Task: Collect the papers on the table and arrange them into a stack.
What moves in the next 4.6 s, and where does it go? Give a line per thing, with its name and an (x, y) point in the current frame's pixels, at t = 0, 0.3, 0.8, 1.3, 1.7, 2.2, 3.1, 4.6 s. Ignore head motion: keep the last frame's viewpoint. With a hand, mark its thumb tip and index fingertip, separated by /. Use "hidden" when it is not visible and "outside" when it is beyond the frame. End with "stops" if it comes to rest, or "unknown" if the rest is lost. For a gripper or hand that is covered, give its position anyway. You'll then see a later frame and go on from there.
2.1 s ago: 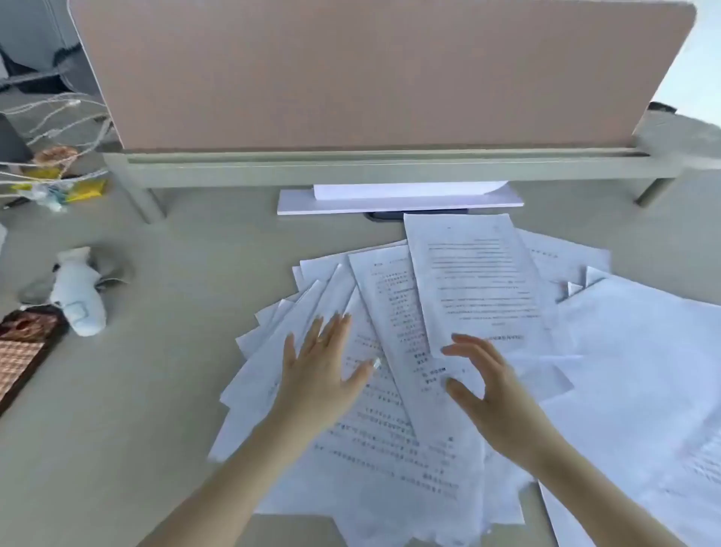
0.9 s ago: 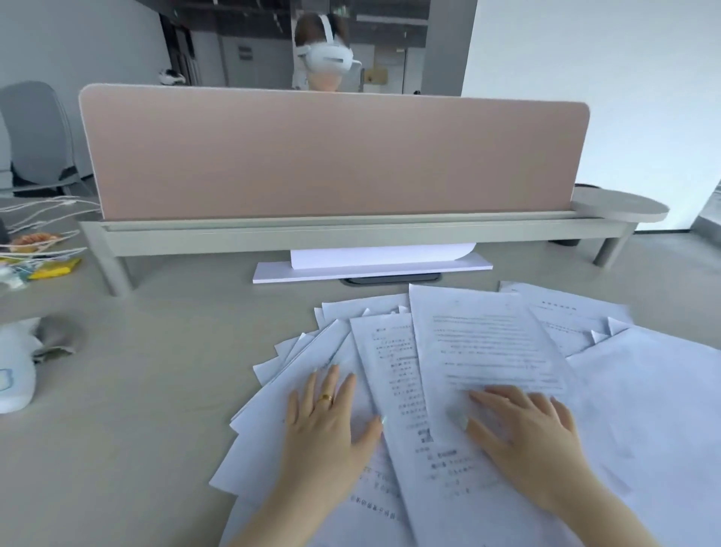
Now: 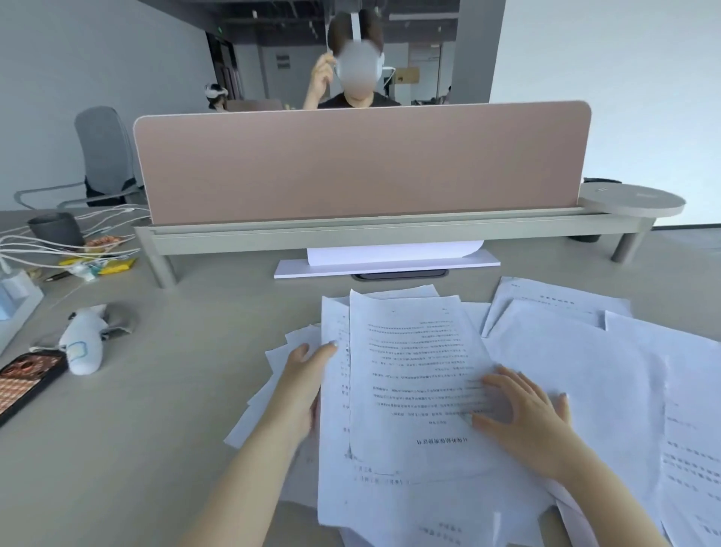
stack of white printed papers: (411, 406) (418, 413) (404, 409) (390, 416) (403, 413) (410, 416) (325, 385) (356, 384)
left hand: (349, 339)/(339, 349) (359, 380)/(374, 366) (301, 418)/(287, 382) (274, 425)/(281, 428) (353, 430)/(332, 384) (314, 390)/(341, 406) (261, 377)/(267, 359) (294, 366)/(295, 351)
right hand: (466, 409)/(475, 372) (478, 405)/(478, 368) (424, 405)/(422, 369) (404, 412)/(407, 377) (405, 411)/(408, 376) (404, 413)/(410, 379) (470, 377)/(474, 357) (423, 332)/(415, 309)

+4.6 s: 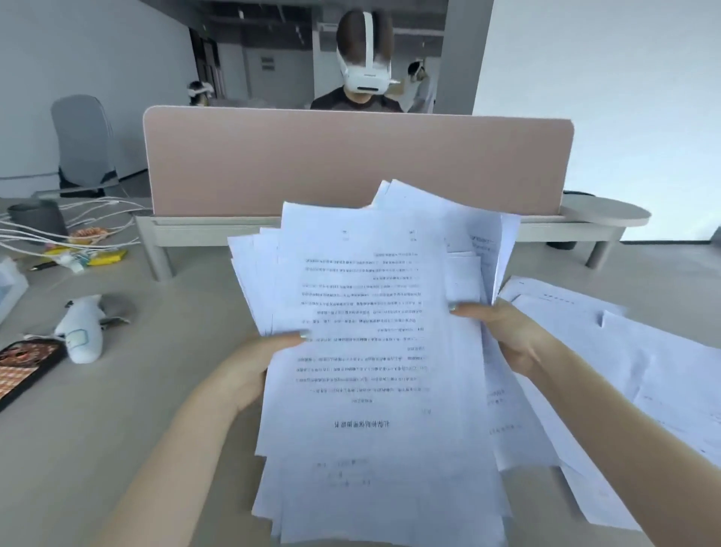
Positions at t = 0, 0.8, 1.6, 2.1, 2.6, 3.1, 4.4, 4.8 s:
stack of white printed papers: (377, 361) (405, 269) (393, 248) (418, 268) (424, 266) (480, 335) (432, 385) (374, 365)
left hand: (318, 343)/(318, 330) (355, 229)/(357, 215) (342, 214)/(344, 204) (353, 271)/(361, 287) (355, 295)/(358, 291) (328, 317)/(323, 314) (387, 353)/(387, 341) (335, 345)/(344, 337)
right hand: (442, 312)/(431, 293) (466, 215)/(467, 202) (448, 234)/(440, 228) (458, 281)/(451, 279) (459, 307)/(452, 304) (530, 356)/(532, 355) (498, 348)/(500, 328) (519, 357)/(541, 334)

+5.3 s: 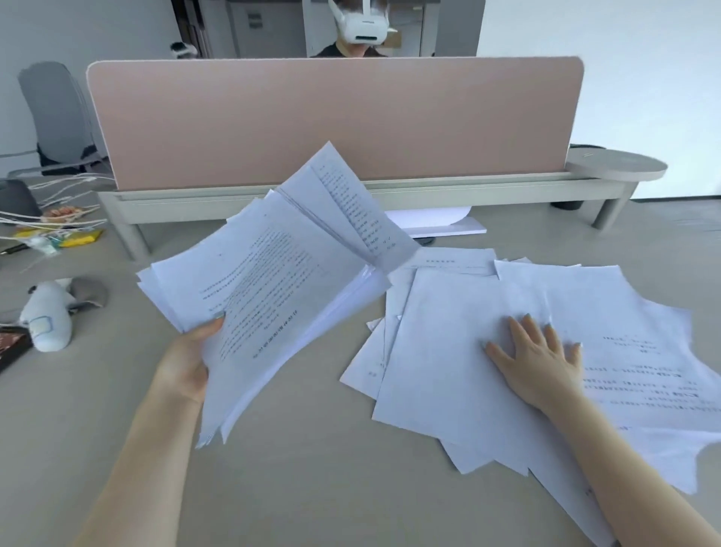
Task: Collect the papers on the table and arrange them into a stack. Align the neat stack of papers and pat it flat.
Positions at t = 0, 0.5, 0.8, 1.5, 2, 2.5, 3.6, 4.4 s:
stack of white printed papers: (276, 288) (440, 387) (449, 387) (437, 397) (429, 369) (442, 202) (570, 363) (560, 390)
left hand: (231, 319)/(252, 308) (358, 328)/(356, 316) (372, 318)/(372, 311) (351, 341)/(351, 303) (370, 314)/(335, 292) (340, 177)/(326, 143) (504, 357)/(476, 343) (468, 347)/(463, 324)
right hand: (488, 340)/(507, 318) (572, 307)/(536, 319) (534, 330)/(523, 325) (497, 343)/(486, 349) (482, 343)/(466, 324) (535, 191)/(510, 177) (609, 314)/(607, 322) (592, 337)/(595, 333)

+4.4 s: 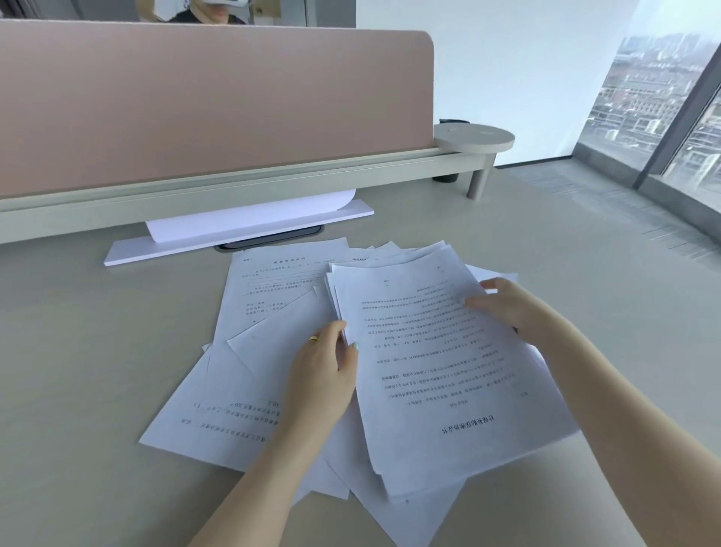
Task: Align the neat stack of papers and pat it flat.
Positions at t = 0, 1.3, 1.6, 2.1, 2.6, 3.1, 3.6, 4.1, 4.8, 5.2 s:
stack of white printed papers: (442, 361) (436, 386) (423, 335) (378, 339) (374, 351) (510, 340) (495, 358) (514, 344) (457, 344) (458, 357)
left hand: (352, 340)/(347, 316) (324, 333)/(309, 292) (319, 315)/(294, 295) (296, 320)/(273, 297) (301, 324)/(282, 296) (312, 334)/(298, 306) (349, 348)/(327, 330) (346, 332)/(335, 338) (348, 313)/(341, 307) (371, 323)/(370, 331)
right hand: (464, 304)/(467, 299) (440, 326)/(424, 316) (459, 295)/(450, 286) (418, 284)/(413, 286) (403, 300)/(398, 299) (554, 315)/(533, 300) (538, 332)/(531, 319) (569, 324)/(565, 309) (509, 310)/(505, 303) (517, 314)/(518, 314)

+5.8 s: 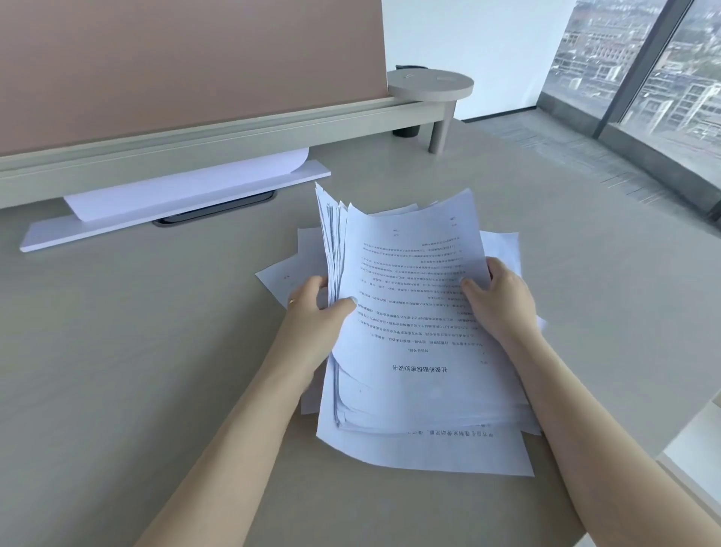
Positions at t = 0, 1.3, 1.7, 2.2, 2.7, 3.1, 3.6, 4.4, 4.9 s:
stack of white printed papers: (417, 321) (398, 319) (302, 273) (355, 310) (356, 296) (342, 284) (392, 340) (442, 364) (671, 140)
left hand: (351, 295)/(349, 284) (327, 305)/(338, 291) (241, 294)/(252, 286) (289, 302)/(262, 291) (273, 246)/(279, 248) (272, 271)/(281, 252) (339, 276)/(343, 265) (404, 297)/(410, 296) (580, 109)/(592, 77)
right hand: (470, 279)/(482, 286) (467, 270)/(463, 268) (457, 272)/(442, 264) (457, 289)/(458, 307) (439, 299)/(448, 271) (444, 290)/(446, 276) (459, 283)/(500, 240) (515, 303)/(536, 271) outside

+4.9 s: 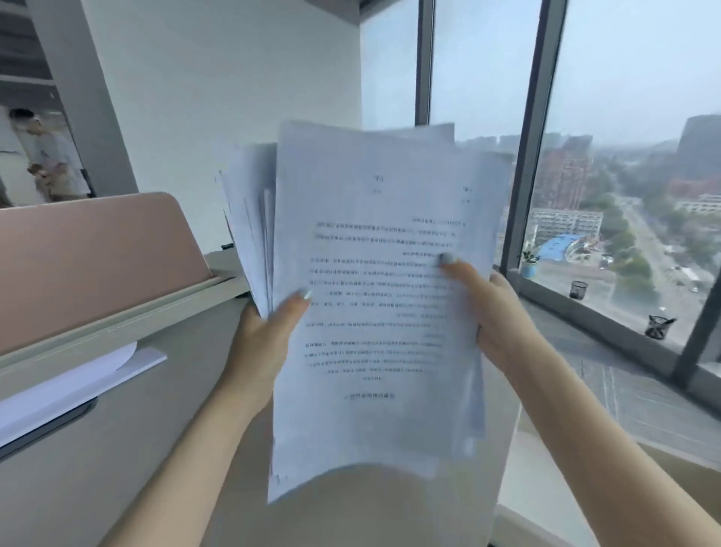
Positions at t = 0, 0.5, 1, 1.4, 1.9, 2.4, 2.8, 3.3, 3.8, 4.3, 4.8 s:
stack of white printed papers: (377, 299) (412, 303) (402, 323) (392, 281) (394, 322) (392, 318) (400, 287) (398, 315) (392, 317) (388, 320) (412, 301)
left hand: (316, 294)/(314, 276) (360, 273)/(363, 288) (358, 324)/(365, 316) (344, 271)/(342, 257) (353, 324)/(353, 307) (331, 290)/(341, 284) (348, 266)/(360, 268) (351, 257)/(359, 255) (348, 254)/(363, 255) (352, 279)/(354, 270) (358, 258)/(364, 261)
right hand: (439, 261)/(429, 260) (452, 268)/(446, 274) (444, 302)/(435, 305) (442, 250)/(436, 251) (440, 331)/(430, 328) (455, 303)/(436, 304) (452, 276)/(436, 273) (476, 240)/(478, 225) (392, 237)/(404, 171) (422, 205)/(456, 142) (458, 253)/(451, 264)

